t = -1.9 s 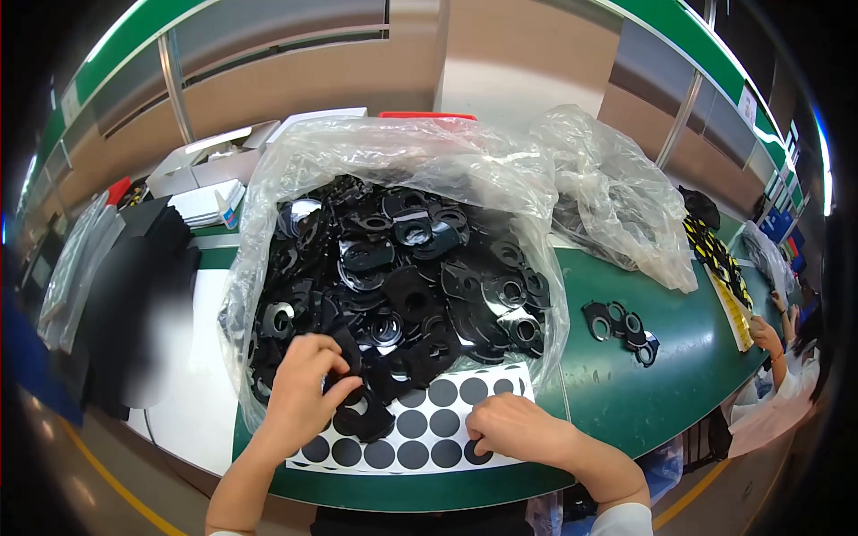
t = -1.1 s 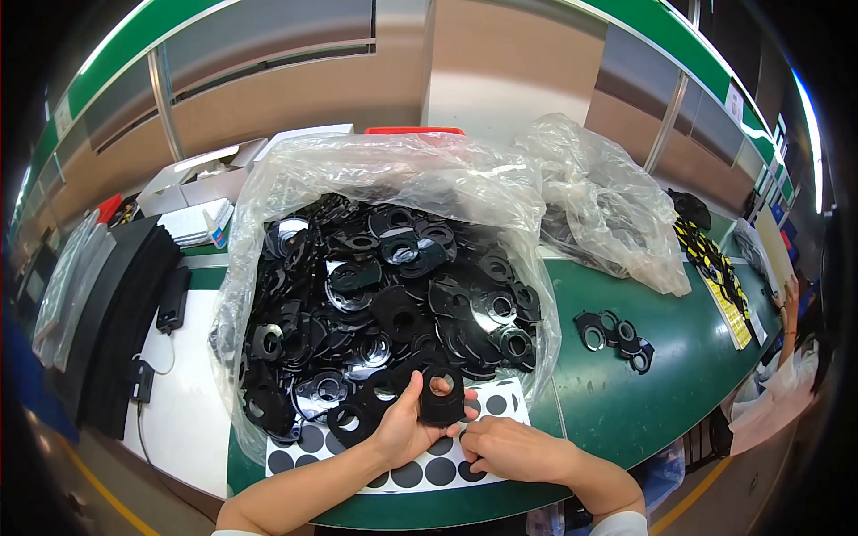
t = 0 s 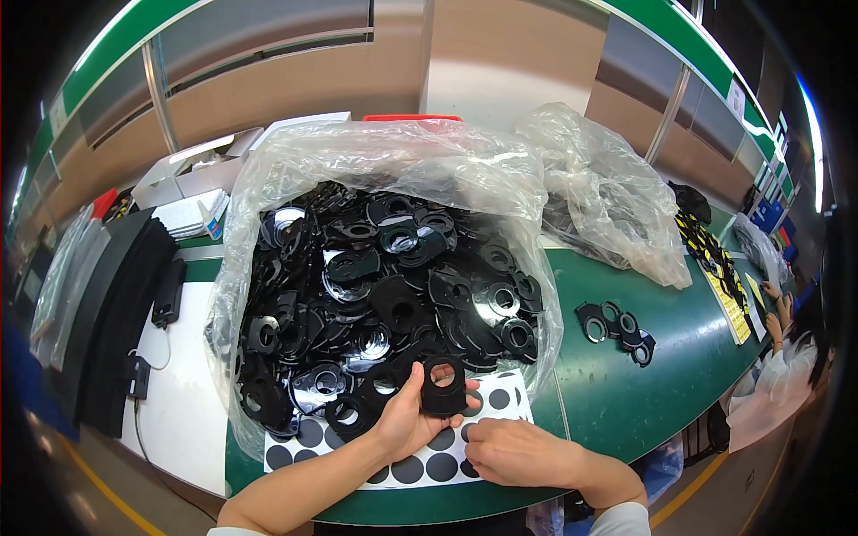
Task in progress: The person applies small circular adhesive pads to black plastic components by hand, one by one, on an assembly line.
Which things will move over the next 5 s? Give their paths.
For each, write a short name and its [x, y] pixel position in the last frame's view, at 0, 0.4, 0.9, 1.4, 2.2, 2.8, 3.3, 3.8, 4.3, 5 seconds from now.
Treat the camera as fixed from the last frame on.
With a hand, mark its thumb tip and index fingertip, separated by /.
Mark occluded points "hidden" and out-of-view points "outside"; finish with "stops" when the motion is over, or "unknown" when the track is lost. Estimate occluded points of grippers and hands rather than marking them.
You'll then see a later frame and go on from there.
right hand: [480, 465]/[484, 458] [504, 420]/[510, 412] [464, 383]/[467, 387] [464, 381]/[467, 386] [462, 383]/[466, 386] [462, 381]/[465, 386] [462, 381]/[464, 386] [460, 385]/[462, 387] [459, 384]/[461, 388] [468, 373]/[459, 368]

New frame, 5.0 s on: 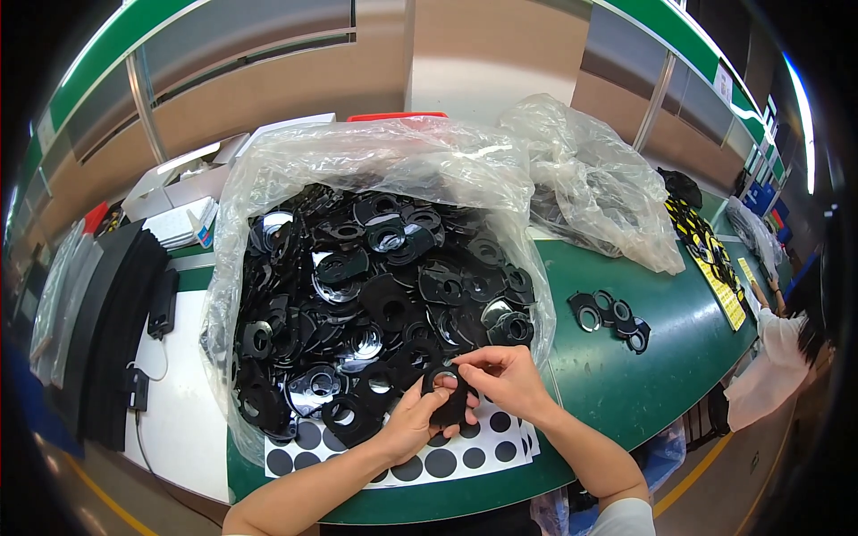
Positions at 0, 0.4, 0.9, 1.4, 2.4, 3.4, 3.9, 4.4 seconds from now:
left hand: [444, 388]/[456, 383] [439, 386]/[454, 382] [408, 365]/[459, 386] [413, 365]/[472, 399] [403, 354]/[456, 399] [402, 355]/[455, 395] [395, 354]/[447, 393] [409, 364]/[457, 397]
right hand: [463, 368]/[454, 363] [461, 370]/[452, 364] [465, 368]/[462, 371] [455, 382]/[479, 383] [467, 375]/[476, 375] [464, 394]/[464, 378] [466, 379]/[457, 372] [468, 376]/[466, 378]

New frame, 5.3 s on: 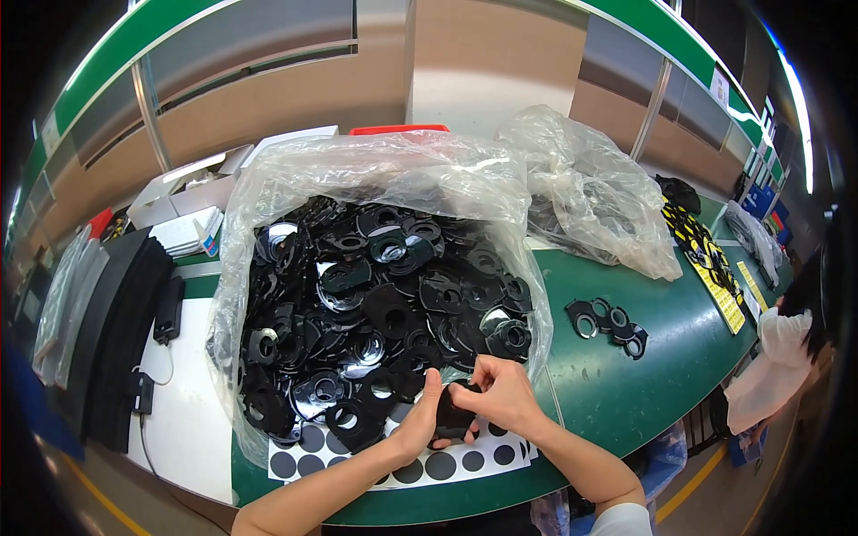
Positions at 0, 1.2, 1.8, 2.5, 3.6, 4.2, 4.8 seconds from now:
black plastic component with round hole: [454, 410] [586, 297] stops
black plastic component with round hole: [379, 391] [372, 397] [432, 404] [424, 389] [434, 397] stops
left hand: [425, 366]/[474, 409] [390, 408]/[382, 364] [413, 382]/[446, 366] [390, 363]/[442, 362] [402, 366]/[456, 389] [404, 367]/[458, 390] [428, 378]/[456, 392]
right hand: [454, 394]/[483, 391] [465, 413]/[475, 393] [466, 419]/[473, 392] [474, 425]/[481, 414] [454, 385]/[457, 392] stops

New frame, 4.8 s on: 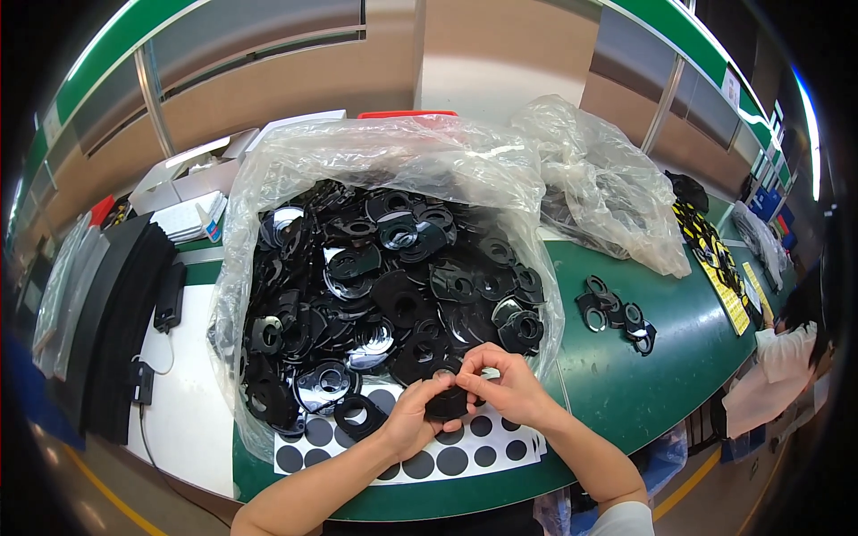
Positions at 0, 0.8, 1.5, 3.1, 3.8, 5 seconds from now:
black plastic component with round hole: [446, 394] [446, 389] [455, 398] [634, 320] stops
black plastic component with round hole: [420, 356] [420, 356] [420, 356] [425, 360] [428, 377] [442, 385]
left hand: [437, 369]/[465, 384] [446, 382]/[456, 376] [417, 361]/[467, 367] [427, 383]/[414, 336] [392, 355]/[447, 351] [406, 357]/[460, 374]
right hand: [460, 378]/[463, 383] [471, 369]/[461, 356] [469, 370]/[475, 376] [452, 447]/[453, 421] [462, 449]/[461, 420] [466, 372]/[467, 378]

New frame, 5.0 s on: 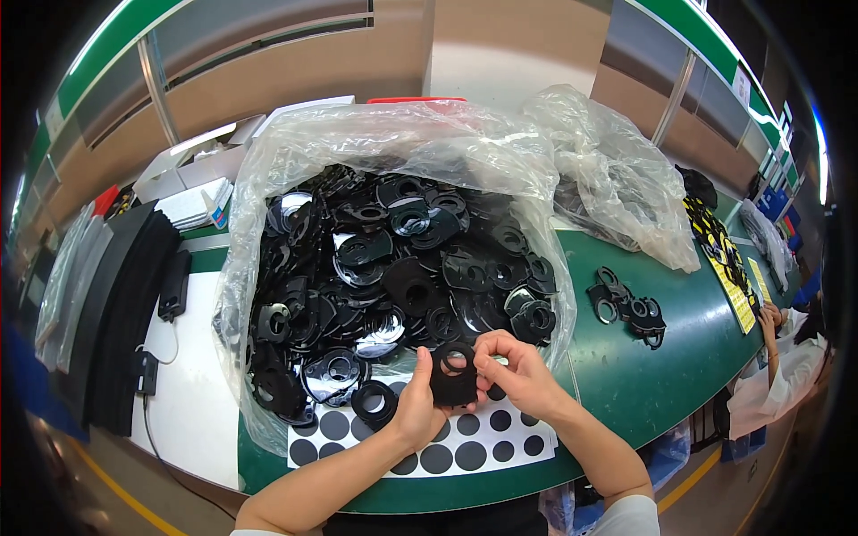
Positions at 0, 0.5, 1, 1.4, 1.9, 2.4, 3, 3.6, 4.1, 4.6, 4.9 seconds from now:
black plastic component with round hole: [453, 375] [453, 375] [452, 375] [452, 375] [452, 375] [454, 377] [451, 377] [462, 382] [468, 393] stops
right hand: [477, 362]/[478, 368] [494, 356]/[493, 357] [474, 365]/[475, 370] [474, 364]/[475, 371] [474, 365]/[474, 370] [473, 365]/[472, 371] [472, 367]/[473, 367] [483, 359]/[478, 352] [474, 364]/[498, 368] [486, 383]/[498, 370] [485, 363]/[495, 363]

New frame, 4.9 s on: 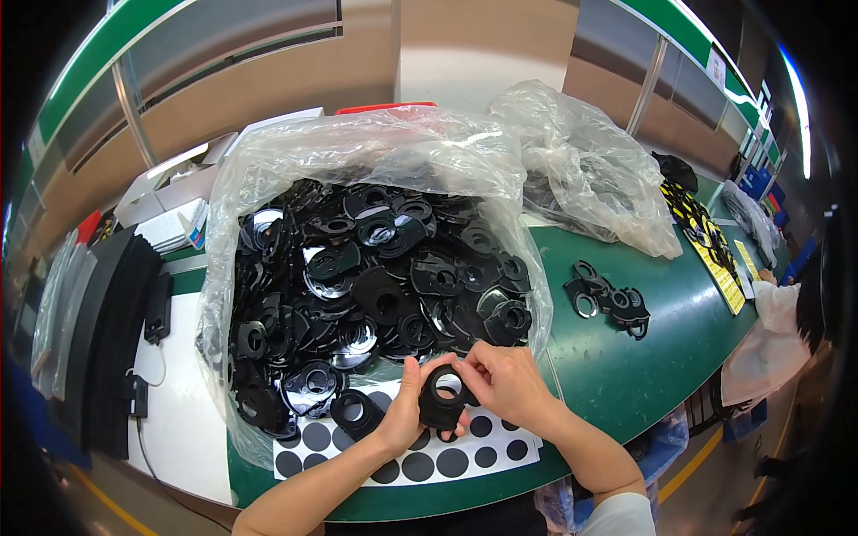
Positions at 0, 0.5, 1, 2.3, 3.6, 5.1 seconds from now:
black plastic component with round hole: [442, 398] [446, 388] [578, 277] [602, 319] stops
black plastic component with round hole: [357, 414] [357, 414] [369, 421] [413, 375] stops
left hand: [402, 355]/[455, 359] [410, 359]/[445, 354] [355, 438]/[370, 392] [376, 349]/[419, 359] [379, 351]/[423, 357] [379, 351]/[425, 357]
right hand: [460, 367]/[471, 367] [472, 346]/[463, 350] [551, 307]/[556, 293] [465, 416]/[465, 387] [469, 415]/[475, 409] [470, 450]/[467, 446]

